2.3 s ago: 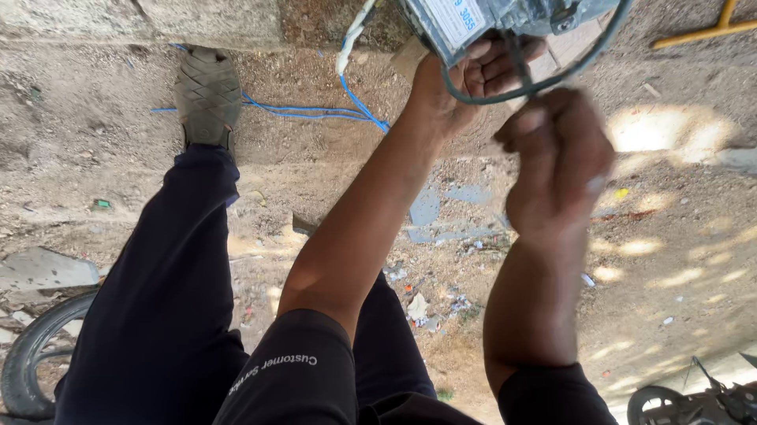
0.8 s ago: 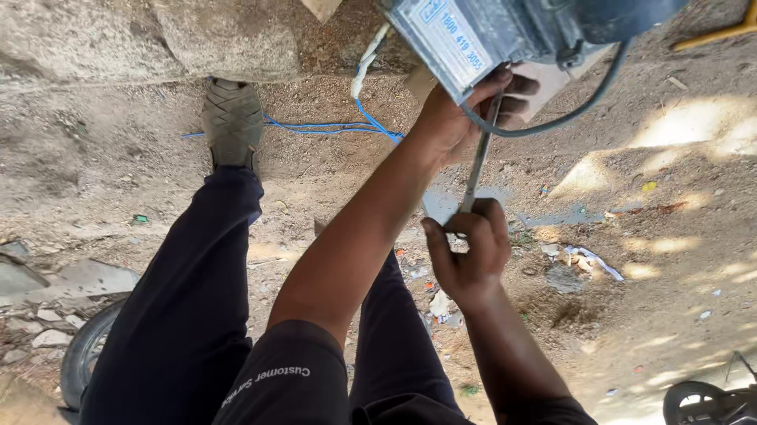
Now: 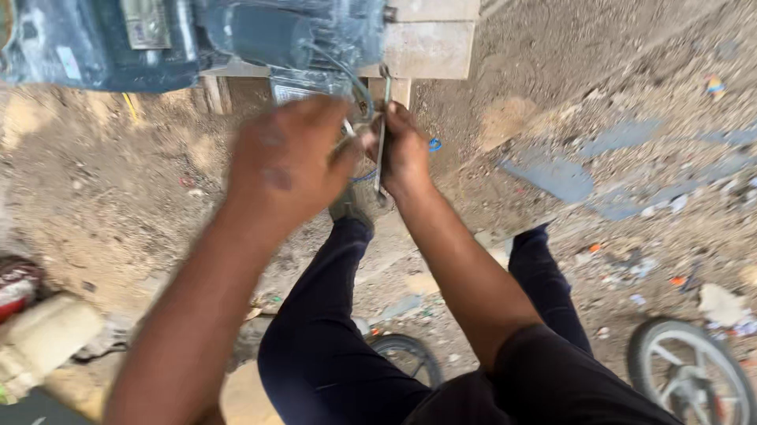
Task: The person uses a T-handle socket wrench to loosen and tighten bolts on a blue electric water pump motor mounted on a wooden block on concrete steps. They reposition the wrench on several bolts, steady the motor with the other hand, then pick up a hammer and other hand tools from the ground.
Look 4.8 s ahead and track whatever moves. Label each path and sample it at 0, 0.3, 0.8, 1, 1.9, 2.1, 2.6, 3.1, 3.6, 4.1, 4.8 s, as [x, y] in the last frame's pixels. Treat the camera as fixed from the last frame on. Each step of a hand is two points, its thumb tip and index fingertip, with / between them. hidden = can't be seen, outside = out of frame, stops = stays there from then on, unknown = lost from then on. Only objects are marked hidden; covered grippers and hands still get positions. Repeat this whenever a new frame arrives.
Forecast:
silver double-ended ring spanner: [383, 136] [360, 125] [340, 134] [341, 137] [359, 140] [358, 141] [364, 137] [392, 126] [348, 144] [346, 138] [370, 128]
left hand: [362, 142]/[338, 117] [348, 78]/outside [310, 100]/outside [308, 104]/outside [323, 100]/outside [321, 100]/outside [321, 105]/outside [318, 106]/outside [318, 102]/outside [321, 101]/outside [320, 107]/[281, 33]
right hand: [391, 106]/[376, 104] [374, 95]/[359, 99] [354, 99]/[338, 114] [354, 100]/[339, 119] [365, 105]/[356, 133] [366, 105]/[357, 135] [367, 103]/[355, 132] [399, 99]/[384, 122] [364, 114]/[349, 135] [357, 105]/[344, 131] [377, 94]/[367, 97]

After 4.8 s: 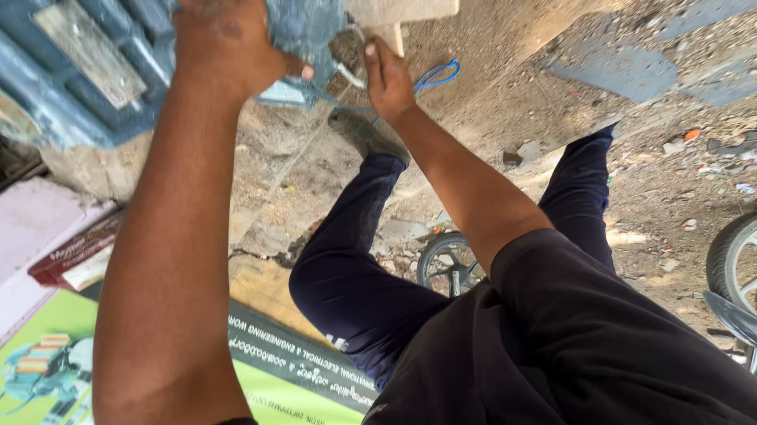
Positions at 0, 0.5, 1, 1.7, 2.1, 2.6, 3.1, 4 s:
silver double-ended ring spanner: [370, 73] [350, 83] [358, 83] [360, 88] [355, 83] [392, 75] [346, 86] [453, 31]
left hand: [306, 76]/[248, 1] [310, 64]/outside [310, 61]/outside [309, 62]/outside [313, 61]/outside [312, 59]/outside [310, 62]/outside [303, 62]/outside
right hand: [369, 35]/[363, 34] [359, 45]/[347, 80] [360, 42]/[352, 79] [365, 46]/[360, 84] [361, 40]/[352, 78] [390, 38]/[384, 76] [357, 46]/[343, 83] [462, 34]/[443, 9]

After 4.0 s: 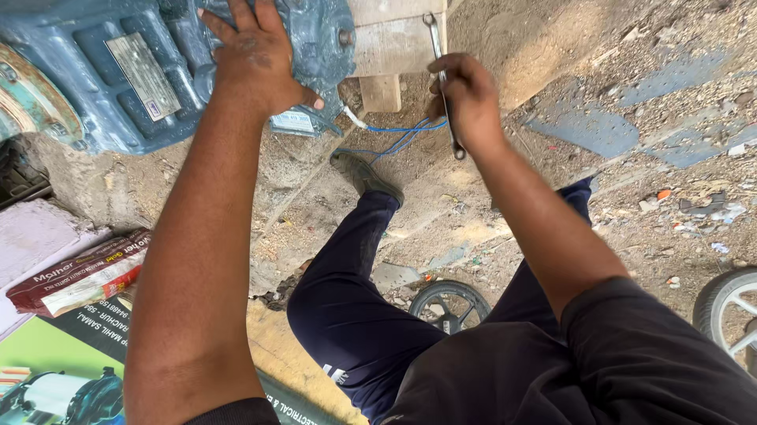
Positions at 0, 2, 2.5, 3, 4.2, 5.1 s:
silver double-ended ring spanner: [444, 85] outside outside outside outside outside
left hand: [315, 103]/outside [324, 66]/outside [345, 62]/outside [428, 46]/[390, 19] [419, 18]/[418, 14] [410, 11]/outside
right hand: [451, 87]/[436, 67] outside outside outside outside outside

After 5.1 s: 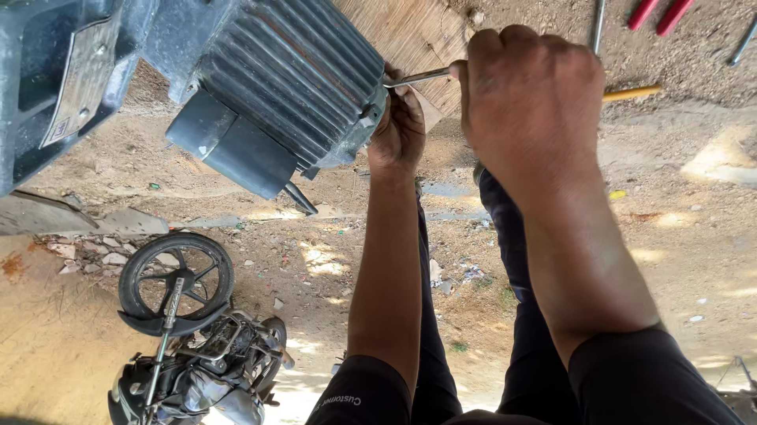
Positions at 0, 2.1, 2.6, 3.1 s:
silver double-ended ring spanner: [450, 72] [431, 50] [420, 48] [441, 71]
left hand: [380, 92]/[386, 70] [368, 100]/[361, 87] [367, 103]/[367, 90] [377, 85]/[380, 71]

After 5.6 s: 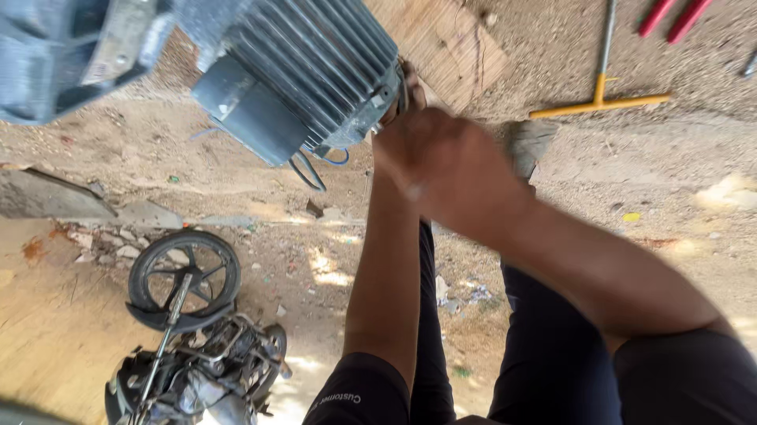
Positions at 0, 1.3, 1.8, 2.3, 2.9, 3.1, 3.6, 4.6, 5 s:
silver double-ended ring spanner: [405, 118] [423, 56] [431, 52] [451, 52] [401, 141] [595, 88] hidden hidden hidden
yellow T-handle socket wrench: [603, 68] [603, 68] [603, 68] [603, 68] [603, 68] [603, 68] [596, 89] [579, 114] [464, 237]
left hand: [385, 84]/[398, 66] [391, 83]/[395, 52] [396, 85]/[394, 61] [387, 85]/[390, 66] [387, 94]/[408, 77] [495, 99]/[509, 70] outside [421, 170]/[413, 149] [432, 187]/[444, 165]

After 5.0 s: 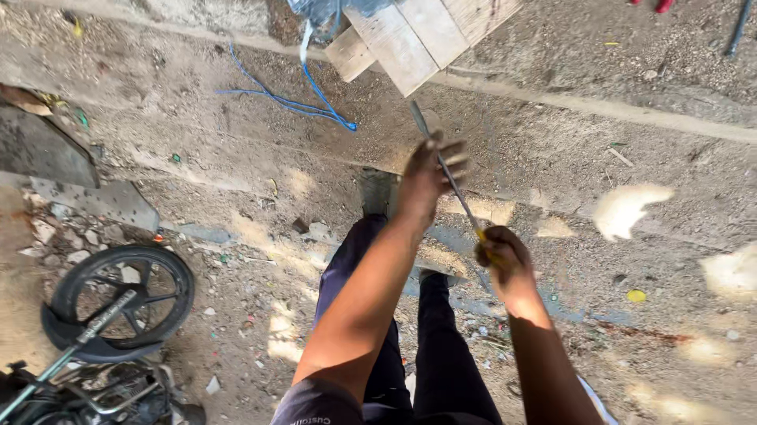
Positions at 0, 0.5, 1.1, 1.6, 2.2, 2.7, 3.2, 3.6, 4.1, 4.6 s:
yellow T-handle socket wrench: [459, 195] [435, 112] [419, 111] [418, 116] [428, 117] [424, 107] stops
left hand: [433, 143]/[448, 134] [425, 79]/[423, 57] [446, 111]/[449, 120] [447, 110]/[448, 128] [446, 106]/[450, 128] [449, 101]/[454, 124] [445, 95]/[451, 119] [446, 94]/[454, 118] [439, 90]/[450, 116] [434, 92]/[445, 115]
right hand: [494, 239]/[485, 234] [478, 140]/[468, 152] [459, 158]/[466, 159] [443, 169]/[458, 145] [446, 166]/[462, 145] [455, 168]/[455, 152] [459, 179]/[463, 161] [490, 177]/[477, 170] [467, 174]/[454, 161] [467, 177]/[473, 163]

